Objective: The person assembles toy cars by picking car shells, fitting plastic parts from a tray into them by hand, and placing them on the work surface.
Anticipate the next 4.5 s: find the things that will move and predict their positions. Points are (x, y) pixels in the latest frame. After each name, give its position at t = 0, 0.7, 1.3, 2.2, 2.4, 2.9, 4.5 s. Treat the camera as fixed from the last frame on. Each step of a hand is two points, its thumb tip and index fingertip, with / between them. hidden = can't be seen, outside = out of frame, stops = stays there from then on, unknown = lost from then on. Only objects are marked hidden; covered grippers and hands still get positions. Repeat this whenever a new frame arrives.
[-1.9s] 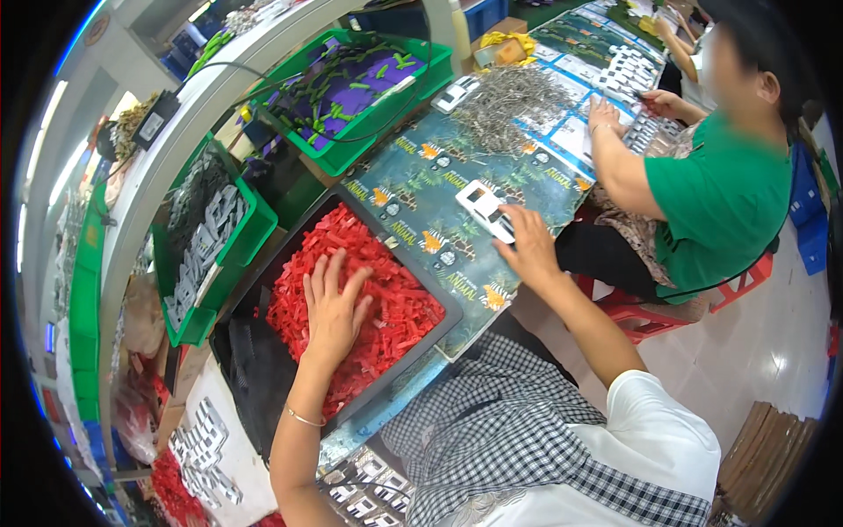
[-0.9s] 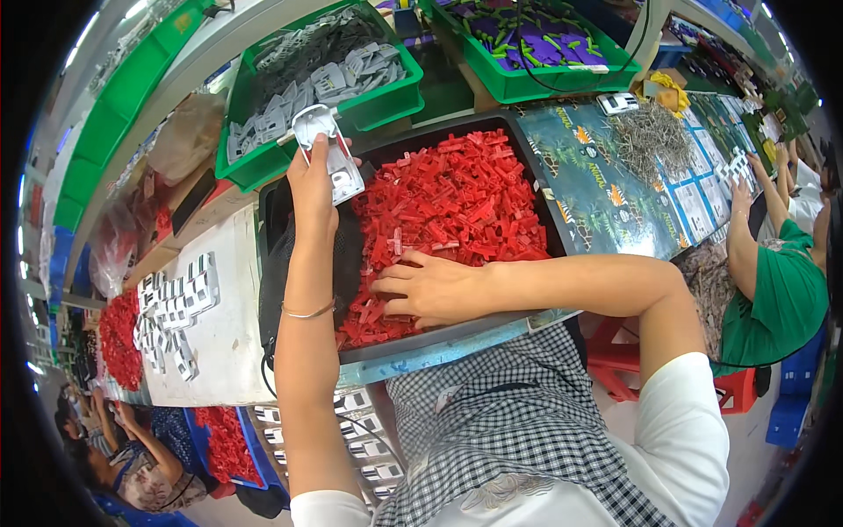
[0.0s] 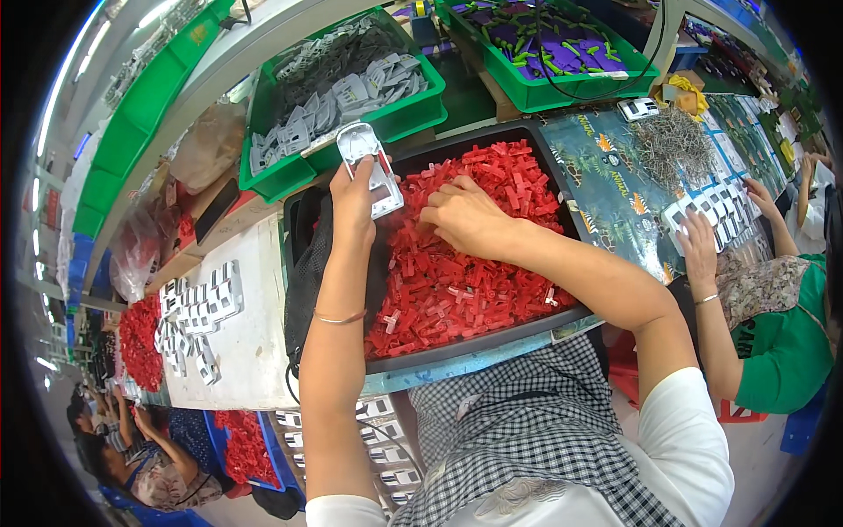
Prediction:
white toy car shell: (370, 170) (381, 177) (385, 178) (421, 191) (413, 188) (434, 199) (430, 195)
small red plastic part: hidden hidden (410, 246) (418, 222) (421, 215) hidden (432, 179)
left hand: (369, 157)/(378, 153) (377, 159)/(387, 158) (374, 158)/(391, 159) (403, 167)/(426, 165) (398, 167)/(422, 168) (416, 171)/(436, 171) (426, 175)/(438, 175)
right hand: (440, 232)/(430, 226) (413, 277)/(419, 257) (433, 245)/(432, 241) (434, 202)/(441, 196) (436, 216)/(438, 206) (438, 189)/(442, 181) (442, 182)/(443, 143)

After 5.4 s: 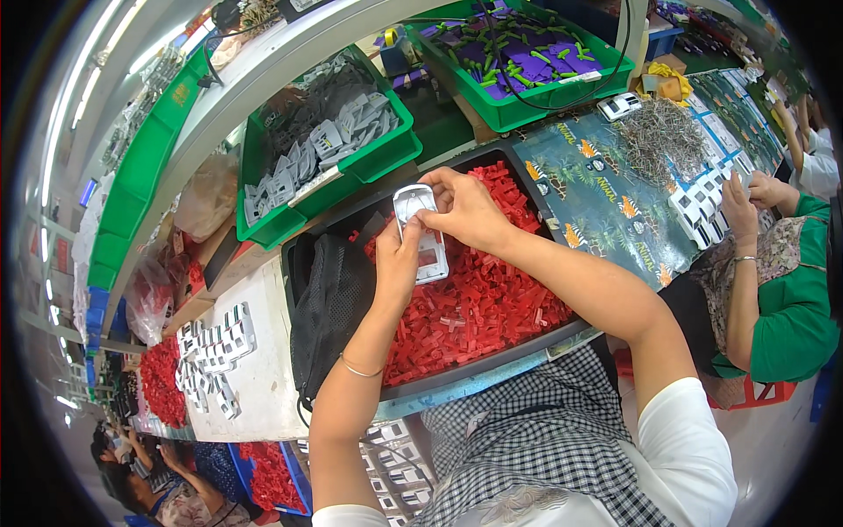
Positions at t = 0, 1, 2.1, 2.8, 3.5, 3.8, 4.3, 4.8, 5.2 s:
white toy car shell: (421, 233) (417, 232) (419, 231) (418, 234) (421, 230) (411, 208) (211, 407) (218, 393) (214, 396)
left hand: (412, 215)/(427, 218) (414, 215)/(422, 215) (416, 217)/(420, 222) (414, 221)/(421, 225) (418, 218)/(423, 220) (405, 208)/(405, 204) (246, 351)/(227, 342) (233, 391)/(218, 392) (235, 375)/(221, 384)
right hand: (421, 215)/(422, 187) (423, 213)/(415, 197) (419, 214)/(411, 197) (423, 216)/(414, 200) (425, 212)/(421, 199) (416, 201)/(416, 182) (444, 209)/(438, 199) (458, 194)/(456, 190) (458, 200)/(454, 194)

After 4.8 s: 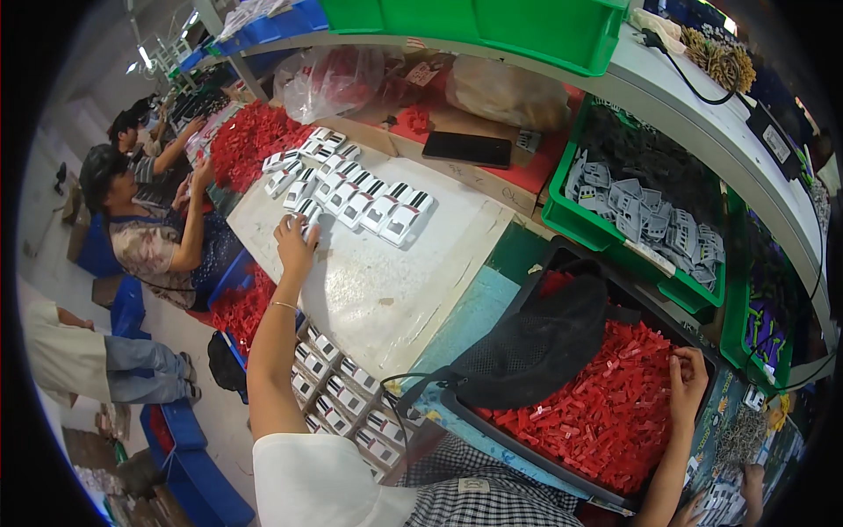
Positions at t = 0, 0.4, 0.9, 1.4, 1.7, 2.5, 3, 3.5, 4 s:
white toy car shell: (306, 215) (306, 221) (307, 233) stops
white toy car shell: hidden hidden hidden (680, 484) (664, 512) (654, 408) stops
left hand: (321, 229)/(307, 213) (330, 210)/(307, 200) (448, 322)/(456, 300) (585, 494)/(607, 497) (640, 500)/(672, 493) (671, 374)/(669, 393) (669, 369)/(673, 384) (666, 364)/(670, 379) (673, 367)/(678, 378)
right hand: (675, 360)/(676, 356) (672, 364)/(675, 359) (702, 420)/(711, 415) (669, 498)/(679, 489) (658, 492)/(664, 479) (666, 421)/(672, 419) (657, 406)/(660, 399) (649, 403)/(652, 399) (655, 398)/(660, 391)

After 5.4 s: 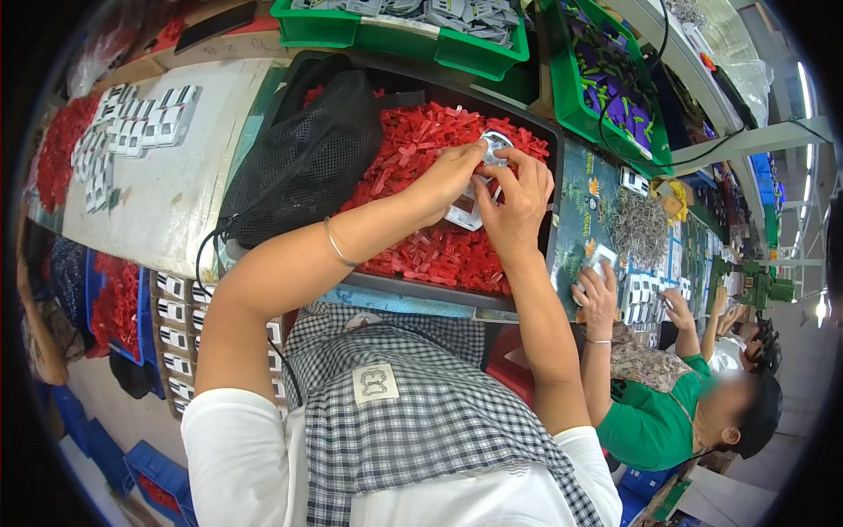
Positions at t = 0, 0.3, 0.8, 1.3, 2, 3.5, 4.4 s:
white toy car shell: (479, 180) (488, 180) (485, 180) (485, 182) (483, 190) (411, 99) (135, 165)
left hand: (481, 139)/(499, 160) (491, 137)/(511, 157) (491, 142)/(508, 155) (493, 166)/(496, 167) (494, 180)/(487, 181) (397, 112)/(407, 74) (128, 188)/(120, 170)
right hand: (480, 182)/(488, 171) (489, 177)/(498, 169) (497, 180)/(500, 174) (503, 175)/(523, 148) (497, 176)/(508, 157) (564, 215)/(577, 199) (586, 301)/(592, 297)

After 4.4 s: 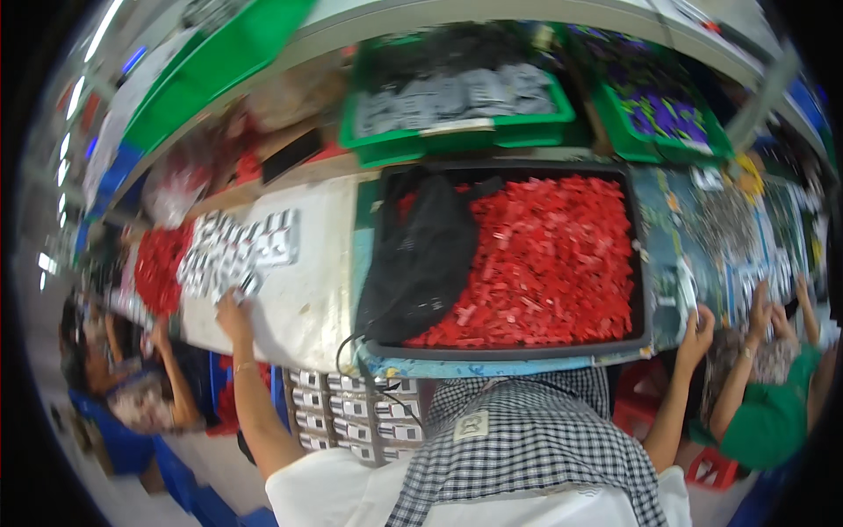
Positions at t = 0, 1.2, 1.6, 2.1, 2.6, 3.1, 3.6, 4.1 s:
white toy car shell: (686, 287) (552, 244) (538, 248) (557, 255) (550, 252) (546, 244) (543, 241) (558, 251)
left hand: (243, 306)/(230, 292) (524, 212)/(532, 202) (513, 215)/(524, 208) (525, 212)/(547, 216) (521, 214)/(537, 213) (512, 207)/(536, 210) (509, 204)/(532, 207) (528, 213)/(543, 208)
right hand: (691, 311)/(696, 304) (579, 273)/(580, 268) (575, 271)/(579, 262) (596, 251)/(599, 242) (555, 226)/(562, 221) (569, 214)/(569, 208) (566, 229)/(570, 221) (543, 245)/(548, 241)

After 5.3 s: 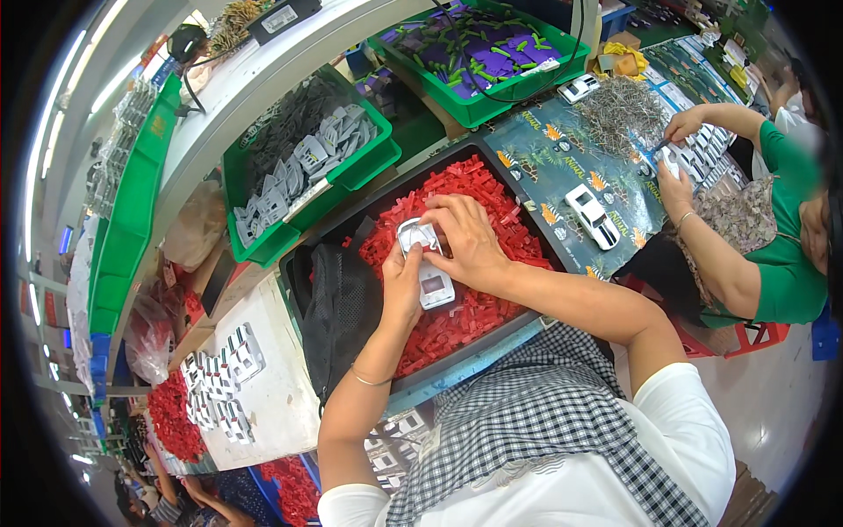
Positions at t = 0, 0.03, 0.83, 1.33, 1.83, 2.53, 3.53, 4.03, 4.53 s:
white toy car shell: (427, 263) (427, 264) (430, 264) (429, 265) (429, 266) (428, 264) (275, 385) hidden hidden
white toy car shell: (593, 216) (593, 216) (593, 216) (593, 216) (593, 216) (593, 216) (604, 211) (595, 204) (489, 242)
left hand: (421, 241)/(426, 227) (421, 242)/(427, 228) (428, 248)/(434, 238) (427, 248)/(432, 239) (427, 250)/(432, 242) (427, 251)/(432, 241) (286, 391)/(265, 382) (254, 353)/(238, 339) (491, 255)/(488, 224)
right hand: (432, 248)/(429, 224) (431, 249)/(428, 220) (434, 249)/(428, 226) (433, 245)/(425, 222) (432, 249)/(427, 225) (431, 247)/(425, 224) (619, 221)/(627, 198) (606, 222)/(610, 204) (494, 252)/(493, 230)

